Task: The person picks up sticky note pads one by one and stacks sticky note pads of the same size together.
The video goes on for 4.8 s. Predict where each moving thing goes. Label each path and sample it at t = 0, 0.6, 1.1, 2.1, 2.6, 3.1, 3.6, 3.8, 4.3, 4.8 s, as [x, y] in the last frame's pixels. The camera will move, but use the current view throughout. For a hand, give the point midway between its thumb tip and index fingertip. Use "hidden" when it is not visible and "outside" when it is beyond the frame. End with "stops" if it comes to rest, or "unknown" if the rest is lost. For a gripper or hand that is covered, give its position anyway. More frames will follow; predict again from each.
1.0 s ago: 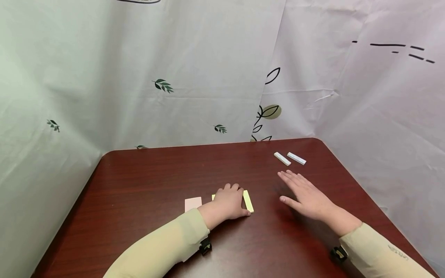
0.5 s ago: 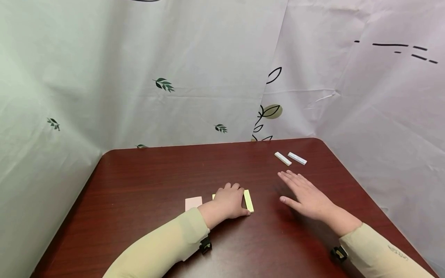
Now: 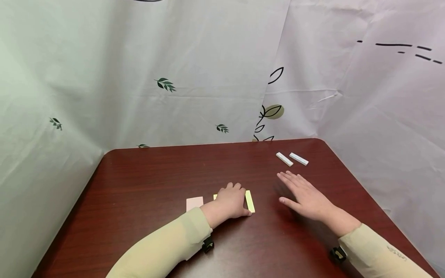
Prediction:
narrow light green sticky note pad: [284, 159] [284, 159] [282, 158] [280, 156] [280, 159] [272, 175] [262, 194] stops
right hand: [278, 189] [277, 181] [281, 160] [281, 158] [280, 161] [272, 176] [260, 195] stops

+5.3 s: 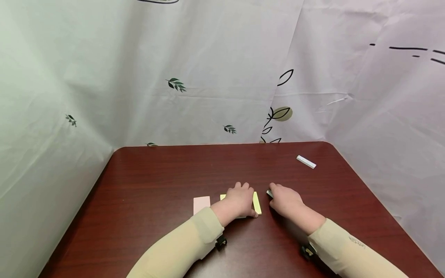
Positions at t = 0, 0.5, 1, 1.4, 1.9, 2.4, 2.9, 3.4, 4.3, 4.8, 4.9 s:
narrow light green sticky note pad: [270, 195] [272, 193] [273, 199] [270, 200] [269, 201] [269, 201] [269, 201] [270, 200] [260, 201] stops
right hand: [273, 200] [274, 198] [270, 197] [266, 196] [264, 196] [267, 197] [266, 200] [268, 198] [256, 198] stops

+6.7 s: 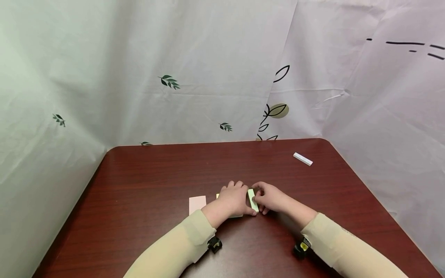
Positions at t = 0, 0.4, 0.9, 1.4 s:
right hand: [250, 195] [260, 184] [269, 183] [270, 179]

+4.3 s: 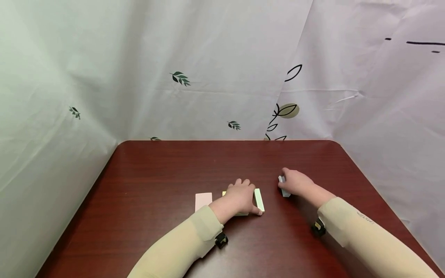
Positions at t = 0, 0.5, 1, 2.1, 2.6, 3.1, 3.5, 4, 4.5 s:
narrow light blue sticky note pad: [284, 186] [273, 199] [272, 198] [271, 192] [274, 198] [271, 199] stops
right hand: [280, 181] [267, 195] [265, 196] [271, 196] [269, 196] stops

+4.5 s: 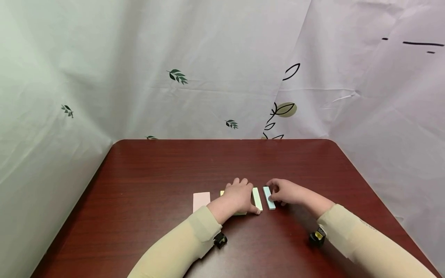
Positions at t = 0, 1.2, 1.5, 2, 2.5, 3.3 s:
narrow light blue sticky note pad: [269, 198] [269, 195] [264, 193] [260, 196] stops
right hand: [265, 194] [265, 190] [260, 188] [256, 192] stops

